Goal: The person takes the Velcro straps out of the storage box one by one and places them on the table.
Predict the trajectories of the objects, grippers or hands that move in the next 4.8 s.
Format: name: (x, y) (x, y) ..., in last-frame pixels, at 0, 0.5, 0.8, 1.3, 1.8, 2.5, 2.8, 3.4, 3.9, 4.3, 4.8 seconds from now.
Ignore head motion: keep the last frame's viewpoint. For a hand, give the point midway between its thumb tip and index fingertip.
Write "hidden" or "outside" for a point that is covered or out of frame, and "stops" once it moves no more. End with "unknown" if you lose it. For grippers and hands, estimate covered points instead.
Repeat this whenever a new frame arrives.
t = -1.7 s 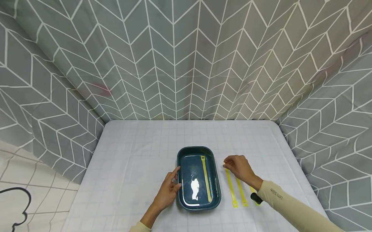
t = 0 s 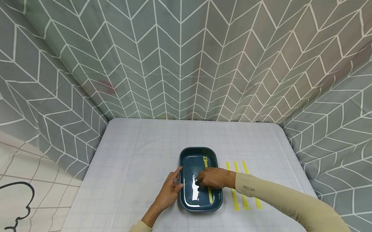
yellow Velcro strap: (209, 180) (208, 180) (207, 180) (207, 180) (207, 179) (198, 172) (203, 166) (211, 158) (224, 158) (229, 166) (225, 179)
right hand: (202, 191) (202, 191) (202, 190) (203, 190) (203, 189) (195, 177) (195, 163) (207, 148) (223, 150) (227, 160) (223, 172)

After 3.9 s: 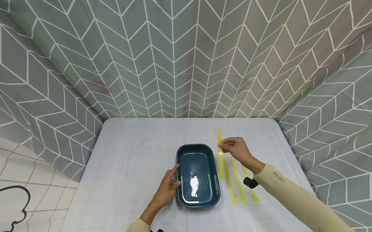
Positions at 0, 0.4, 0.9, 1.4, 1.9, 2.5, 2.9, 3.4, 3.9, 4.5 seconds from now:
yellow Velcro strap: (220, 154) (226, 162) (222, 175) (222, 180) stops
right hand: (219, 146) (223, 156) (220, 168) (220, 174) stops

